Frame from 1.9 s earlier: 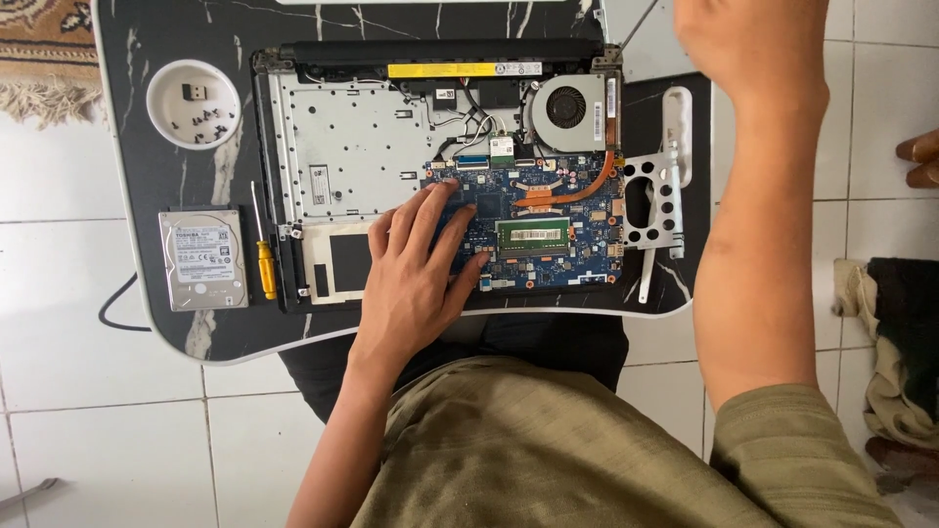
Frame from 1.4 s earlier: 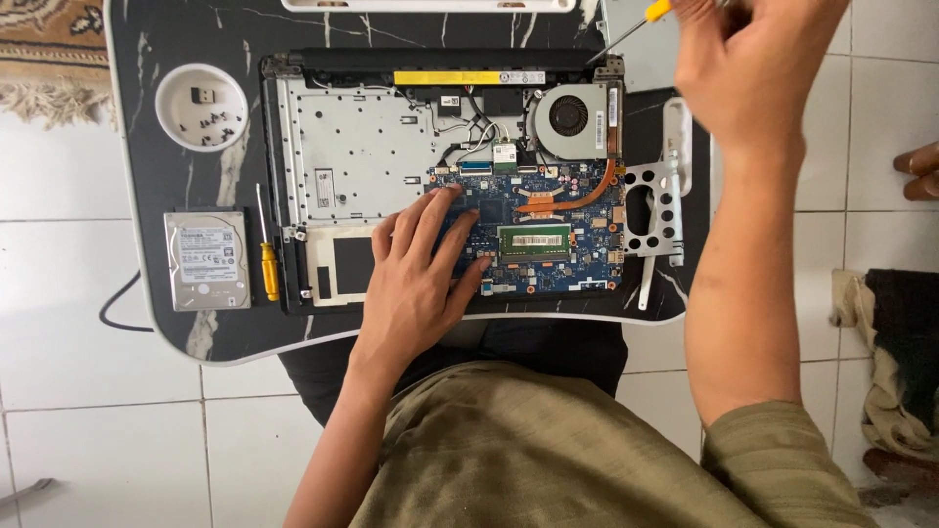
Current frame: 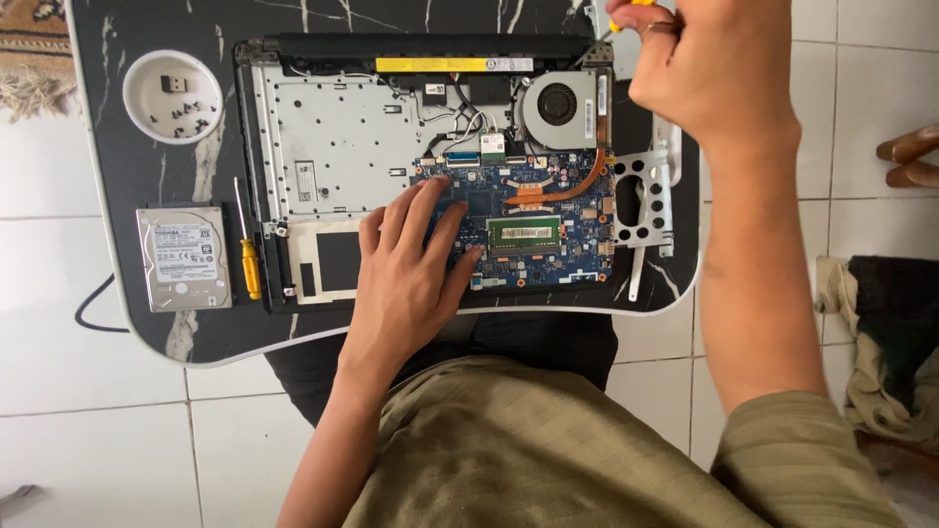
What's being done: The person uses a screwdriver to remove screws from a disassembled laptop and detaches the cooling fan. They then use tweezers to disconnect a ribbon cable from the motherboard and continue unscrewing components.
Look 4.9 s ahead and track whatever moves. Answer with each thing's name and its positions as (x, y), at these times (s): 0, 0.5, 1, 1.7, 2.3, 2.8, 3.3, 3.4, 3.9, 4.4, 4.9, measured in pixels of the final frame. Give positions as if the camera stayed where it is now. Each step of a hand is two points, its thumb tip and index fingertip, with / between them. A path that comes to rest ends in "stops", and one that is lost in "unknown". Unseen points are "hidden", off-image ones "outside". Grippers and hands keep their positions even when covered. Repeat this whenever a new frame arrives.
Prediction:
larger yellow-handled screwdriver: hidden (598, 26) (606, 16) (613, 9) (619, 29) (619, 22) (619, 31) (614, 28) (621, 25) stops
left hand: (477, 247)/(463, 212) (479, 242)/(465, 200) (479, 244)/(466, 203) (477, 243)/(465, 203) (477, 244)/(464, 204) (475, 245)/(462, 206) (476, 244)/(462, 205) (477, 244)/(463, 206) (477, 244)/(463, 206) (479, 246)/(464, 207) (496, 212)/(481, 181)

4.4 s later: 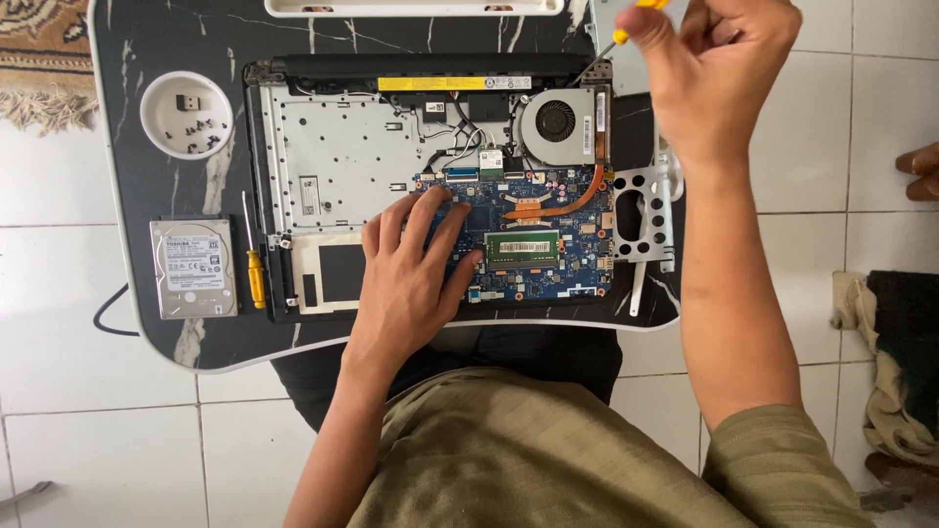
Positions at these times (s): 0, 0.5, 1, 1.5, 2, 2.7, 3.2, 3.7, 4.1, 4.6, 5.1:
larger yellow-handled screwdriver: (621, 35) (624, 35) (632, 29) (633, 26) (622, 27) (401, 214) (408, 240) (419, 244) (422, 243) (433, 250) (427, 251)
left hand: (478, 251)/(464, 212) (494, 217)/(480, 187) (573, 97)/(567, 45) (612, 54)/(623, 25) (613, 60)/(625, 17) (411, 222)/(411, 208) (412, 249)/(409, 227) (419, 255)/(416, 234) (423, 255)/(418, 236) (426, 261)/(427, 249) (421, 261)/(420, 253)
right hand: (622, 3)/(708, 71) (633, 1)/(630, 15) outside outside outside (584, 81)/(586, 81) (566, 80)/(581, 87) (577, 82)/(580, 89) (554, 79)/(549, 80) (253, 84)/(253, 115) (264, 91)/(260, 127)

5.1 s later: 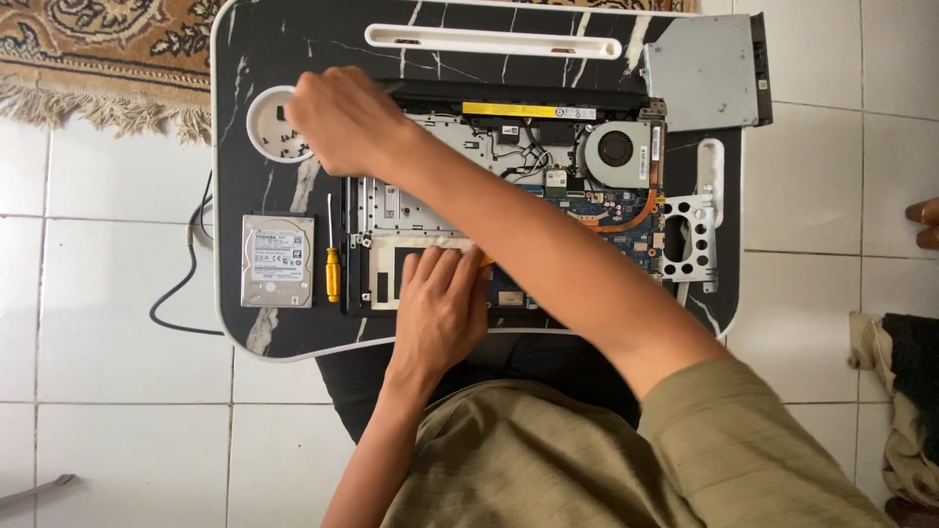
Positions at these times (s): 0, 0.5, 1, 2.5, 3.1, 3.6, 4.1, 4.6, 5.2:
larger yellow-handled screwdriver: (486, 261) (469, 245) (453, 229) (454, 226) (453, 228) (461, 219) (482, 204) (488, 197) (504, 191)
blue motherboard with cooling fan and copper heat pipe: (584, 229) (584, 229) (584, 229) (584, 229) (584, 229) (584, 229) (584, 229) (605, 246) (605, 253)
left hand: (480, 269)/(479, 262) (452, 263)/(448, 246) (426, 242)/(427, 207) (437, 241)/(433, 216) (436, 244)/(433, 216) (441, 244)/(437, 222) (447, 252)/(441, 230) (448, 255)/(440, 236) (462, 265)/(437, 238)
right hand: (343, 112)/(337, 143) (678, 165)/(669, 157) (655, 190)/(664, 172) (620, 214)/(630, 131) (623, 211)/(631, 137) (633, 202)/(646, 124) (637, 230)/(661, 146) (638, 222)/(664, 151) (636, 223)/(661, 157)

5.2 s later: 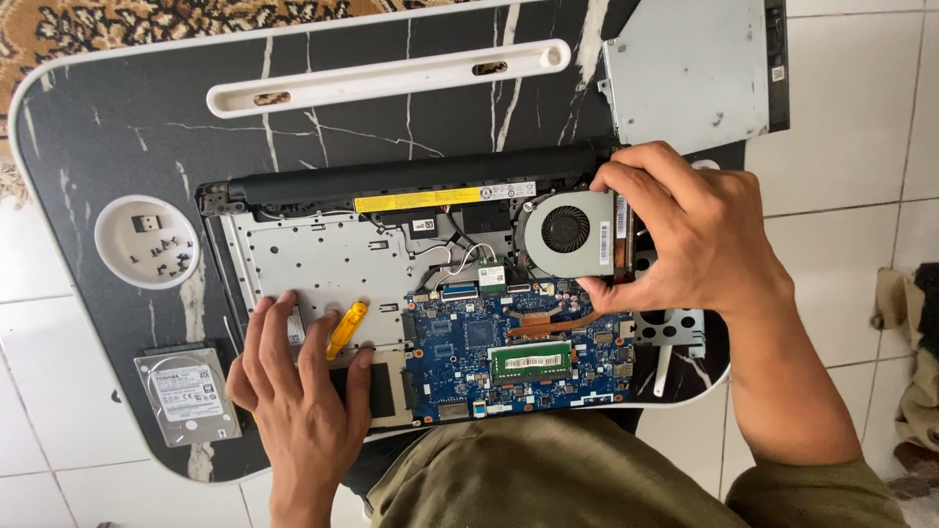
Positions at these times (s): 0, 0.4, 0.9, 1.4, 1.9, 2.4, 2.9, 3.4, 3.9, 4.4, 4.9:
left hand: (362, 351)/(330, 318) (362, 354)/(329, 321) (365, 353)/(331, 322) (364, 347)/(331, 314) (354, 349)/(321, 313) (434, 385)/(370, 318) (439, 395)/(374, 318) (456, 415)/(378, 317) (458, 413)/(380, 318) (461, 410)/(379, 314) (463, 405)/(384, 311)
right hand: (573, 272)/(603, 182) (575, 271)/(602, 186) (575, 273)/(602, 187) (584, 274)/(615, 190) (652, 258)/(671, 209) (600, 281)/(611, 245) (608, 277)/(606, 246) (609, 274)/(609, 242) (604, 273)/(609, 244) (537, 274)/(549, 204) (520, 264)/(549, 171)

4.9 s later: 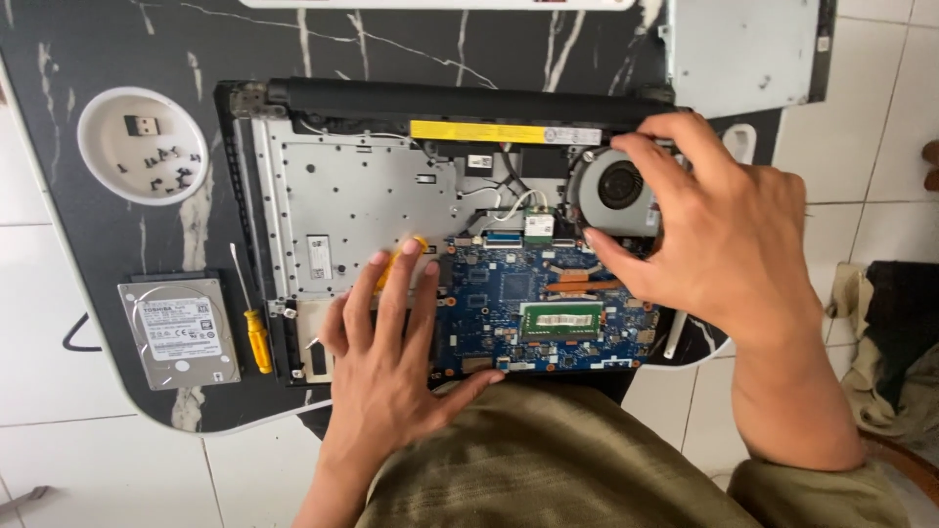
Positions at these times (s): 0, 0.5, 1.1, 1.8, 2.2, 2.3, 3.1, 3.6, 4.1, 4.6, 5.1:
blue motherboard with cooling fan and copper heat pipe: (549, 305) (549, 309) (549, 309) (570, 286) (570, 286) (570, 286) (570, 286) (570, 286) (570, 286) (579, 284) (577, 283)
left hand: (502, 373)/(432, 270) (503, 372)/(435, 273) (502, 371)/(434, 271) (503, 357)/(434, 272) (509, 358)/(449, 274) (505, 357)/(454, 280) (508, 359)/(459, 276) (506, 358)/(455, 277) (467, 307)/(424, 261) (495, 264)/(469, 239) (486, 254)/(471, 250)
right hand: (578, 235)/(626, 142) (580, 231)/(634, 147) (590, 229)/(628, 145) (657, 281)/(678, 251) (647, 339)/(672, 297) (642, 352)/(676, 301) (656, 346)/(695, 310) (651, 343)/(693, 311) (649, 349)/(690, 308) (643, 346)/(688, 290) (637, 343)/(686, 291)

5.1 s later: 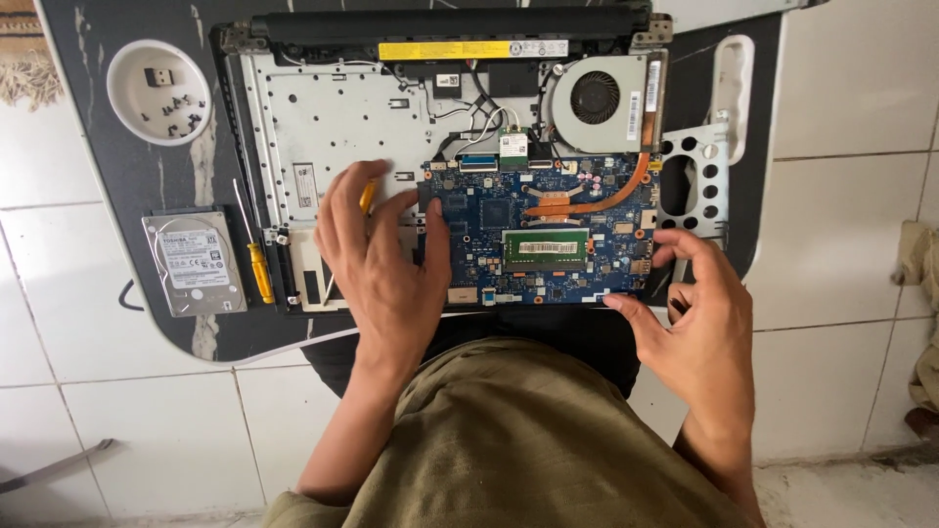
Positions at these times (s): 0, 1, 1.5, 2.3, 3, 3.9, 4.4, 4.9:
left hand: (430, 199)/(416, 196) (427, 200)/(419, 194) (432, 192)/(425, 187) (426, 191)/(421, 188) (429, 192)/(422, 186) (430, 202)/(418, 189) (471, 301)/(418, 179) (469, 304)/(401, 189)
right hand: (606, 296)/(655, 241) (611, 296)/(658, 240) (603, 300)/(660, 222) (600, 294)/(659, 219) (606, 295)/(665, 218) (600, 300)/(660, 218) (603, 296)/(668, 220) (595, 296)/(661, 224)

